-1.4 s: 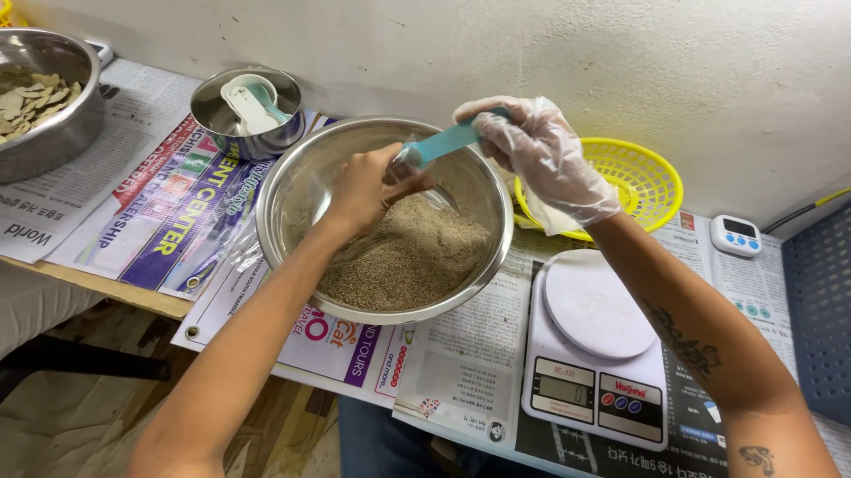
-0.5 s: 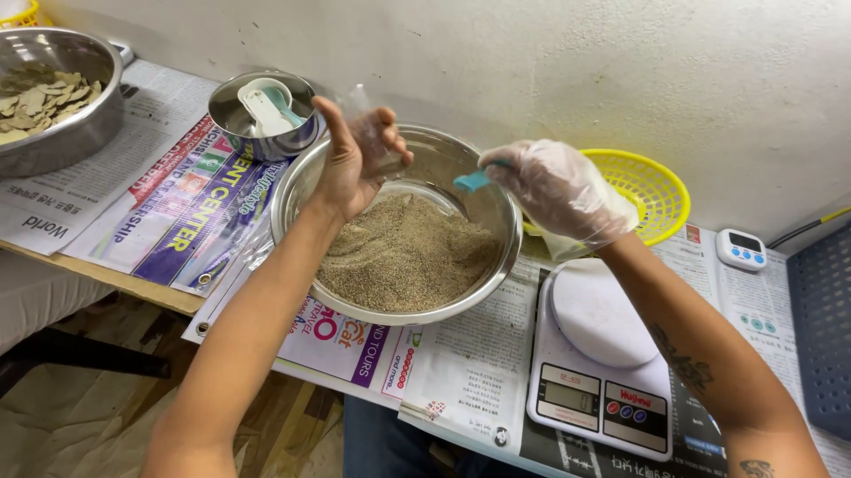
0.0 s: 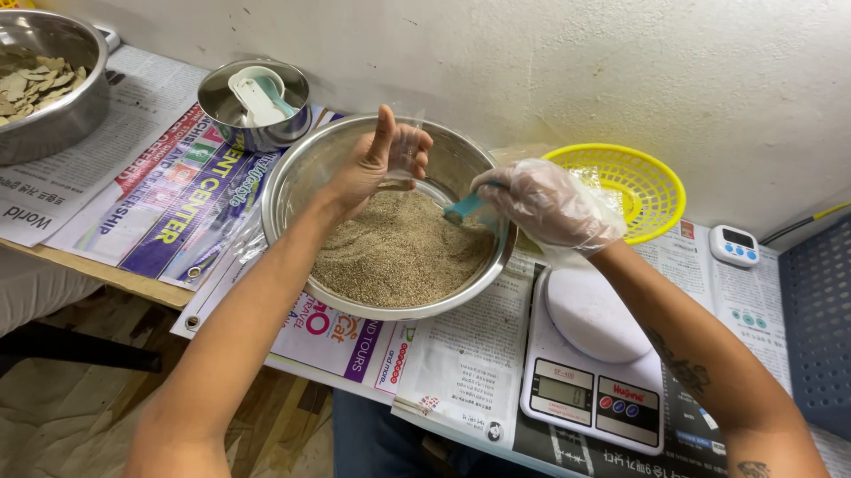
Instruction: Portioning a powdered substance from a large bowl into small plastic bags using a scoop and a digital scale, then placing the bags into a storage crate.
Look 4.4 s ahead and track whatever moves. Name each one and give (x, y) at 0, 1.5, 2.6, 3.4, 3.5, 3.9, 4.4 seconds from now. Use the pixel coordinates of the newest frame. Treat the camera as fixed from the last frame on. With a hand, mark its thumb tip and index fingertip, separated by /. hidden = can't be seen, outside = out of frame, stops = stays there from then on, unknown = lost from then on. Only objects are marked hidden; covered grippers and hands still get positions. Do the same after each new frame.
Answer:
blue plastic scoop: (467, 206) (463, 219) (473, 229) stops
small clear plastic bag: (403, 149) (388, 137) (607, 265) (596, 273) (594, 271) (600, 277) (597, 270)
left hand: (384, 109)/(430, 149) (359, 110)/(403, 133) (610, 285)/(600, 276) (585, 287)/(576, 253) (583, 285)/(575, 252) (598, 296)/(587, 258) (581, 272)/(582, 244)
right hand: (484, 187)/(474, 185) (469, 244)/(477, 241) (610, 278)/(607, 277) (605, 291)/(616, 263) (603, 292)/(620, 257) (609, 294)/(618, 264) (594, 289)/(620, 258)

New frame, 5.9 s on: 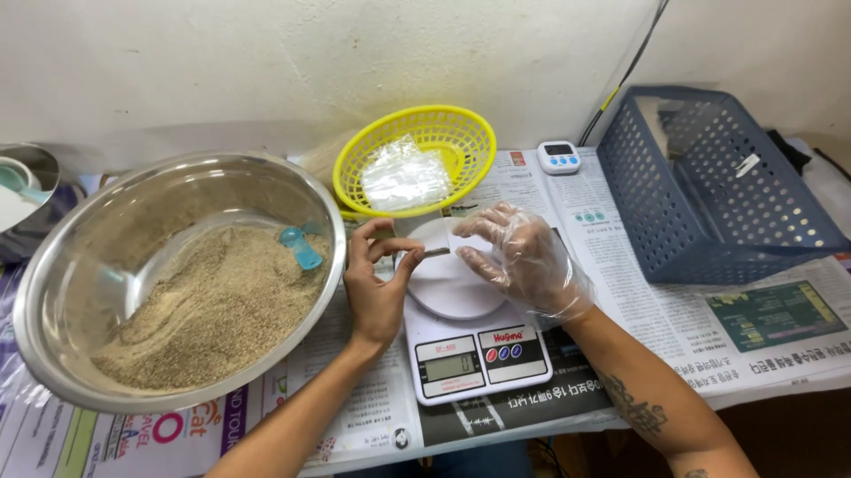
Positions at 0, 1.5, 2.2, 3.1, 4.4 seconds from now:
left hand: (425, 249)/(394, 222) (442, 262)/(423, 230) (445, 261)/(439, 259) (434, 247)/(442, 259) (442, 257)/(434, 259)
right hand: (458, 249)/(453, 234) (440, 256)/(443, 249) (447, 251)/(442, 255) (450, 244)/(442, 252) (447, 262)/(447, 235)

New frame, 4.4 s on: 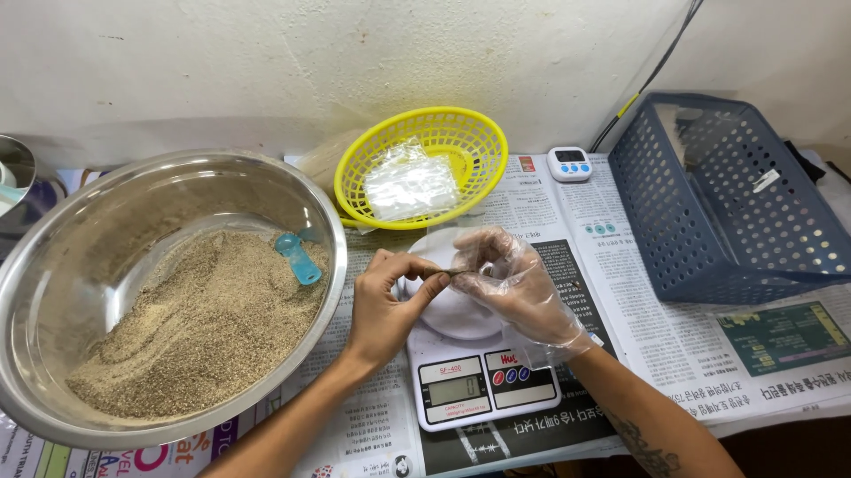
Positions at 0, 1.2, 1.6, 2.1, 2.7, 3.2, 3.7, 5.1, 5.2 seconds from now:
left hand: (447, 276)/(438, 277) (442, 278)/(440, 291) (447, 291)/(437, 279) (442, 279)/(420, 243) (438, 276)/(425, 253) (440, 277)/(426, 250) (439, 277)/(421, 243) (449, 282)/(426, 239) (449, 288)/(427, 238)
right hand: (453, 284)/(453, 253) (469, 270)/(457, 227) (476, 282)/(473, 224) (487, 237)/(483, 228) (508, 232)/(486, 209) (471, 246)/(476, 203) (473, 235)/(479, 213) (458, 243)/(475, 260) (463, 248)/(476, 258)

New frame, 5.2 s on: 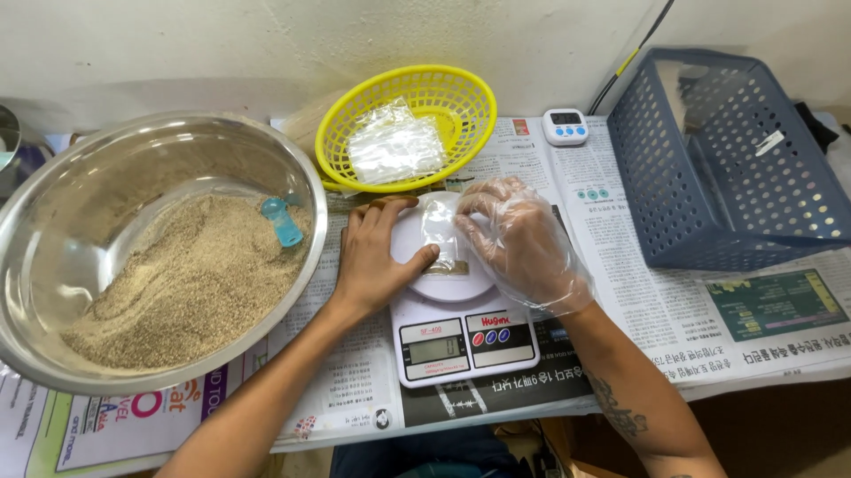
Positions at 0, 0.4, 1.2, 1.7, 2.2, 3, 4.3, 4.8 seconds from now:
small clear plastic bag: (443, 238) (416, 263) (452, 235) (466, 216) (495, 191) (775, 83) (714, 95) hidden
left hand: (435, 252)/(414, 203) (404, 273)/(387, 256) (446, 244)/(436, 214) (453, 226)/(447, 187) (477, 211)/(474, 169) (755, 100)/(732, 84) (678, 78)/(687, 81) (680, 81)/(713, 63)
right hand: (444, 210)/(458, 221) (461, 223)/(458, 218) (457, 234)/(455, 223) (464, 226)/(464, 221) (507, 205)/(499, 209) (745, 122)/(747, 123) (712, 128)/(722, 128) (695, 139)/(696, 137)

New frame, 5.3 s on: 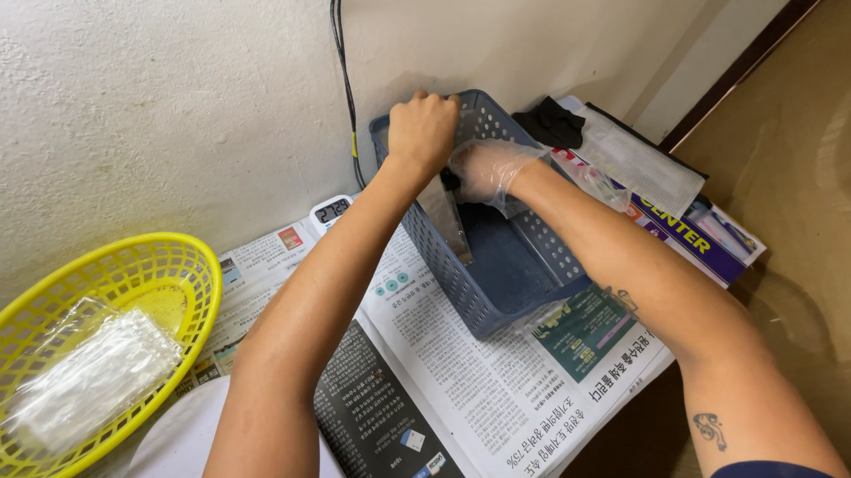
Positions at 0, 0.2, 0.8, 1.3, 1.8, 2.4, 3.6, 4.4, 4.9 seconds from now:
small clear plastic bag: hidden hidden hidden hidden hidden hidden (53, 399) outside outside
left hand: (427, 129)/(448, 113) (432, 131)/(453, 100) (440, 124)/(451, 119) (451, 112)/(458, 105) (436, 162)/(458, 157) outside (60, 430)/(13, 379) outside outside
right hand: (455, 192)/(465, 184) (453, 185)/(459, 179) (448, 162)/(456, 162) (448, 159)/(462, 158) (438, 159)/(455, 153) (441, 169)/(434, 138) (70, 401)/(71, 393) outside outside

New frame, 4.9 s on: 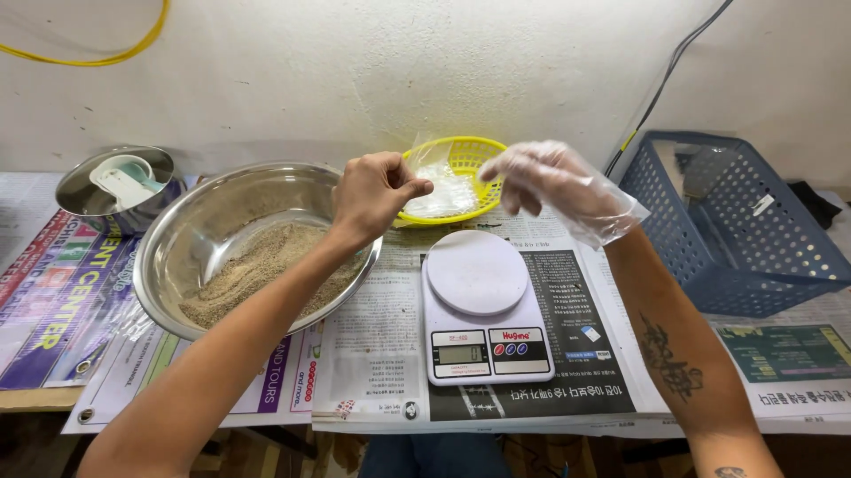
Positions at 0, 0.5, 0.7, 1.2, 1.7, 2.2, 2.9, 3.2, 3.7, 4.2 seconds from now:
blue plastic scoop: (345, 240) (345, 240) (345, 240) (345, 240) (345, 240) (345, 240) (329, 229) (311, 216) (264, 217) (333, 224)
small clear plastic bag: (423, 159) (409, 184) (426, 198) (376, 204) (314, 190) (281, 197) (265, 206) (256, 200) (250, 200) (247, 198)
left hand: (432, 183)/(411, 190) (423, 197)/(402, 201) (428, 209)/(409, 210) (390, 212)/(389, 197) (338, 212)/(332, 185) (302, 211)/(296, 194) (254, 217)/(247, 203) (247, 211)/(237, 200) stops
right hand: (501, 158)/(485, 182) (484, 169)/(464, 171) (438, 201)/(428, 184) (391, 207)/(381, 212) (311, 187)/(301, 193) (301, 205)/(302, 188) (360, 234)/(377, 228) (313, 205)/(338, 208) (291, 220)/(286, 208) (343, 234)/(364, 230)

